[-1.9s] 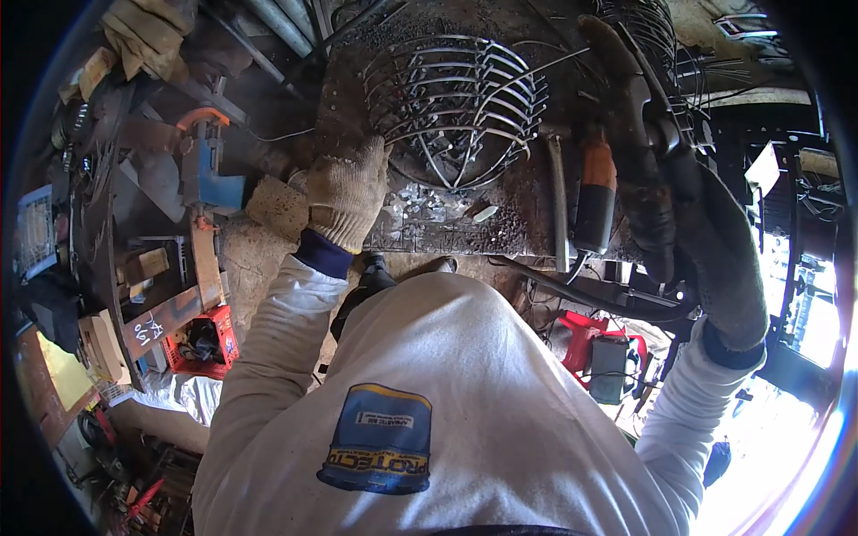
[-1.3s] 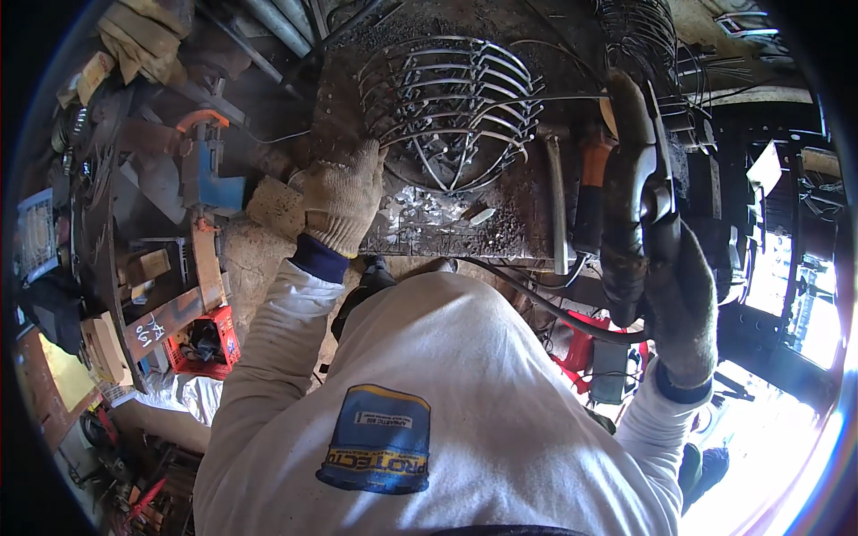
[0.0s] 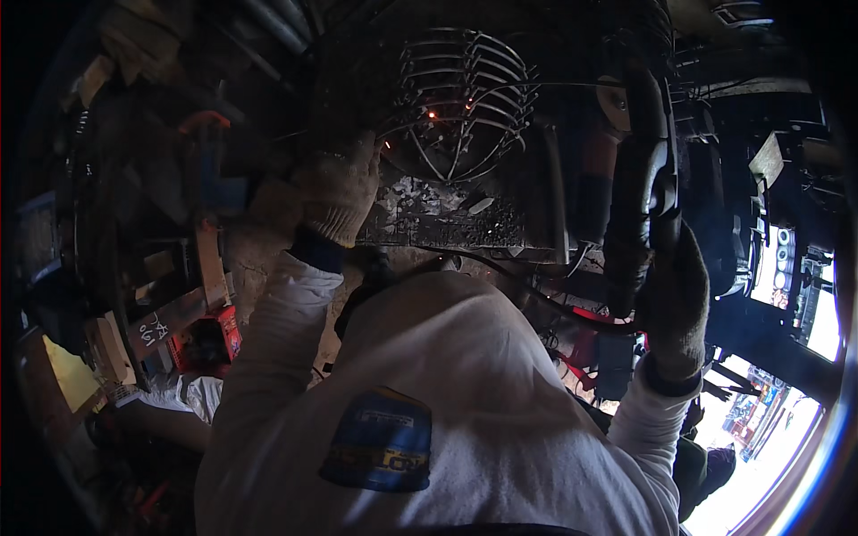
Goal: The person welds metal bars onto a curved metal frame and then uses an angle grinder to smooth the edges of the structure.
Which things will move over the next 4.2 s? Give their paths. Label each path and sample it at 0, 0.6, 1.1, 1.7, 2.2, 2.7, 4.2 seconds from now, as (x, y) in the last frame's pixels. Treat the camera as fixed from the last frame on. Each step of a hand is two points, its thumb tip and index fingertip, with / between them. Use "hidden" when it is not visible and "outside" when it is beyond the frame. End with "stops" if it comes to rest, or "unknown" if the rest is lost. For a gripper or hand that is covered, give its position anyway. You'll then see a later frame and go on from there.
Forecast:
black welding electrode holder: (639, 181) (629, 177) (621, 183) (661, 184) (637, 164) (625, 159) (629, 167)
right hand: (658, 244)/(650, 213) (648, 249)/(639, 208) (643, 245)/(637, 206) (659, 251)/(665, 212) (664, 225)/(647, 196) (661, 220)/(648, 185) (657, 227)/(644, 196)

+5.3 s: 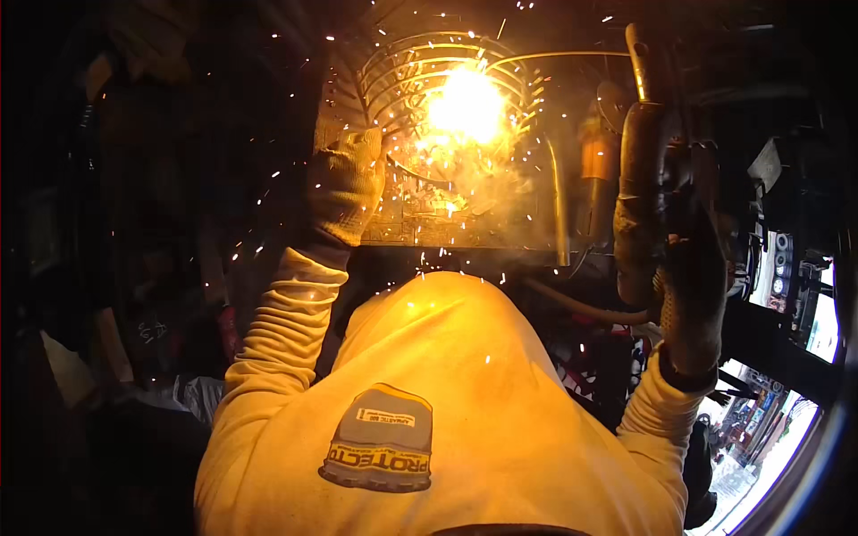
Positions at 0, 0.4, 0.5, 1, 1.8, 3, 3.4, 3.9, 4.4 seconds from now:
black welding electrode holder: (645, 161) (634, 166) (628, 167) (616, 162) (631, 164) (761, 272) (769, 340) (740, 309) (711, 303)
left hand: (378, 151)/(371, 133) (380, 146)/(370, 135) (377, 150)/(368, 138) (372, 157)/(368, 141) (361, 158)/(360, 131) (361, 140)/(345, 133) (352, 136)/(337, 128) (350, 140)/(336, 132) (364, 147)/(349, 133)
right hand: (674, 227)/(684, 184) (650, 231)/(648, 193) (645, 233)/(640, 195) (642, 232)/(633, 191) (646, 249)/(644, 212) (724, 293)/(717, 272) (748, 334)/(755, 332) (725, 295)/(726, 304) (711, 292)/(708, 301)

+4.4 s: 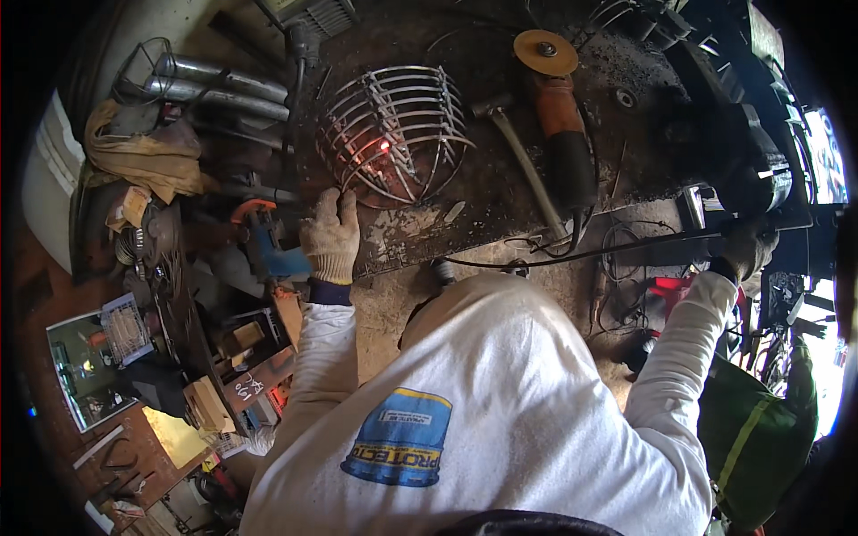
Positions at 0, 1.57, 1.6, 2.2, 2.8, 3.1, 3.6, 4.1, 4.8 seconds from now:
black welding electrode holder: (767, 222) (748, 225) stops
left hand: (353, 197)/(338, 190) (356, 204)/(349, 196) (356, 204)/(349, 195) (348, 205)/(340, 202) (357, 196)/(346, 205) (336, 203)/(331, 201) (325, 221)/(317, 209) (344, 219)/(338, 207) (421, 244)/(420, 226)
right hand: (765, 209)/(768, 221) (483, 156)/(482, 152) (483, 156)/(482, 151) (498, 172)/(510, 167) (472, 150)/(482, 144) (483, 166)/(492, 159) (523, 182)/(546, 156) (578, 166)/(597, 145) (554, 185)/(587, 137)

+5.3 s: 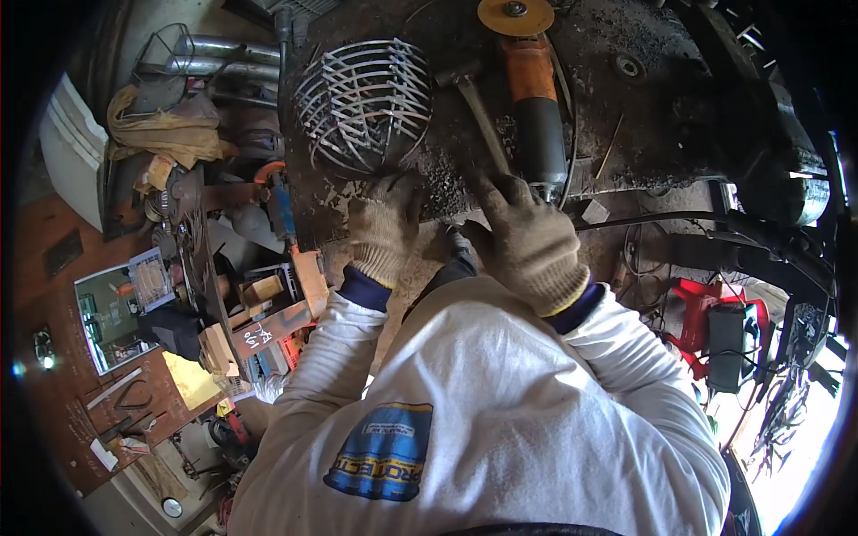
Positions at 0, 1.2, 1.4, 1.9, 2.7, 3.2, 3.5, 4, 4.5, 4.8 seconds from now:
steel hammer: (485, 127) (459, 141) (387, 157) (288, 225) (316, 213) (324, 203) (304, 209) (304, 209) (310, 205) (253, 185)
left hand: (415, 194)/(415, 175) (337, 232)/(327, 218) (353, 238)/(336, 205) (311, 237)/(301, 224) (331, 211)/(312, 221) (334, 228)/(316, 225) (337, 242)/(321, 231) (290, 256)/(288, 251) (299, 256)/(297, 249) (283, 227)/(286, 202)
right hand: (474, 234)/(485, 179) (449, 219)/(468, 176) (388, 263)/(401, 198) (388, 276)/(387, 236) (465, 253)/(471, 220) (449, 233)/(430, 201) (410, 238)/(393, 211) (379, 237)/(392, 196) (342, 250)/(357, 216) (291, 245)/(298, 201)

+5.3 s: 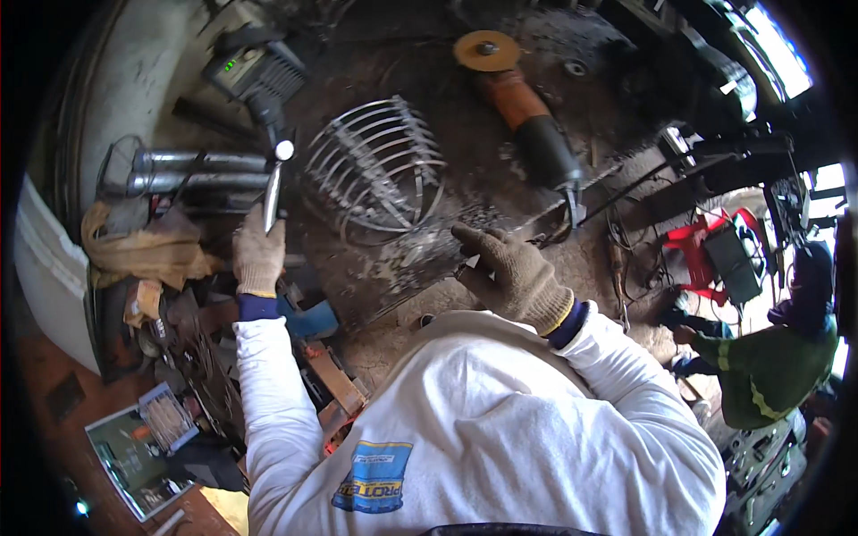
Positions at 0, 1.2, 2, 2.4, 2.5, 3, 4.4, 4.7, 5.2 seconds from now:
steel hammer: (275, 188) (287, 202) (292, 218) stops
orange and black angle grinder: (526, 113) (526, 113) (566, 136) (601, 166) (605, 171) (628, 182) (500, 79) (507, 83) (507, 83)
thin curved metal rod: hidden hidden hidden hidden hidden (461, 32) (391, 238) (405, 230) (411, 217)
left hand: (279, 220)/(263, 203) (288, 216)/(278, 198) (275, 172)/(268, 161) (430, 49)/(436, 41) (448, 42)/(455, 34) (465, 46)/(461, 43) (388, 334)/(380, 308) (428, 330)/(412, 308) (451, 317)/(428, 286)
right hand: (470, 274)/(465, 230) (568, 112)/(571, 98) (552, 166)/(578, 114) (592, 195)/(609, 134) (600, 206)/(616, 144) (622, 220)/(633, 153) (508, 102)/(509, 56) (486, 193)/(470, 159) (457, 177)/(456, 170)

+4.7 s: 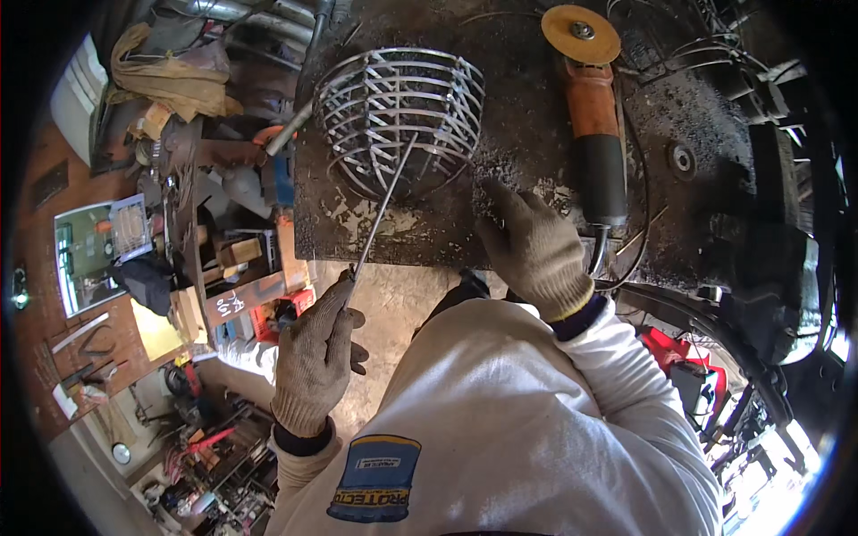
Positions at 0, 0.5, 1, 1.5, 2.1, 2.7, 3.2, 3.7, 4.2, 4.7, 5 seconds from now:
thin curved metal rod: (383, 205) (390, 202) (410, 193) (408, 197) (406, 196) (412, 192) (412, 194) (411, 192) (410, 194) (413, 190) (418, 195)
left hand: (346, 316)/(347, 283) (362, 327)/(362, 284) (409, 317)/(397, 272) (403, 321)/(394, 277) (391, 320)/(386, 273) (404, 319)/(395, 274) (409, 308)/(398, 268) (409, 307)/(399, 268) (406, 305)/(396, 265) (415, 310)/(398, 266) (415, 314)/(397, 268)
right hand: (487, 217)/(495, 173) (476, 174)/(481, 165) (476, 169)/(481, 162) (476, 180)/(479, 165) (476, 179)/(475, 167) (472, 176)/(477, 164) (480, 169)/(484, 157) (474, 175)/(479, 161) (505, 249)/(497, 220) (500, 242)/(489, 217) (498, 239)/(487, 217)

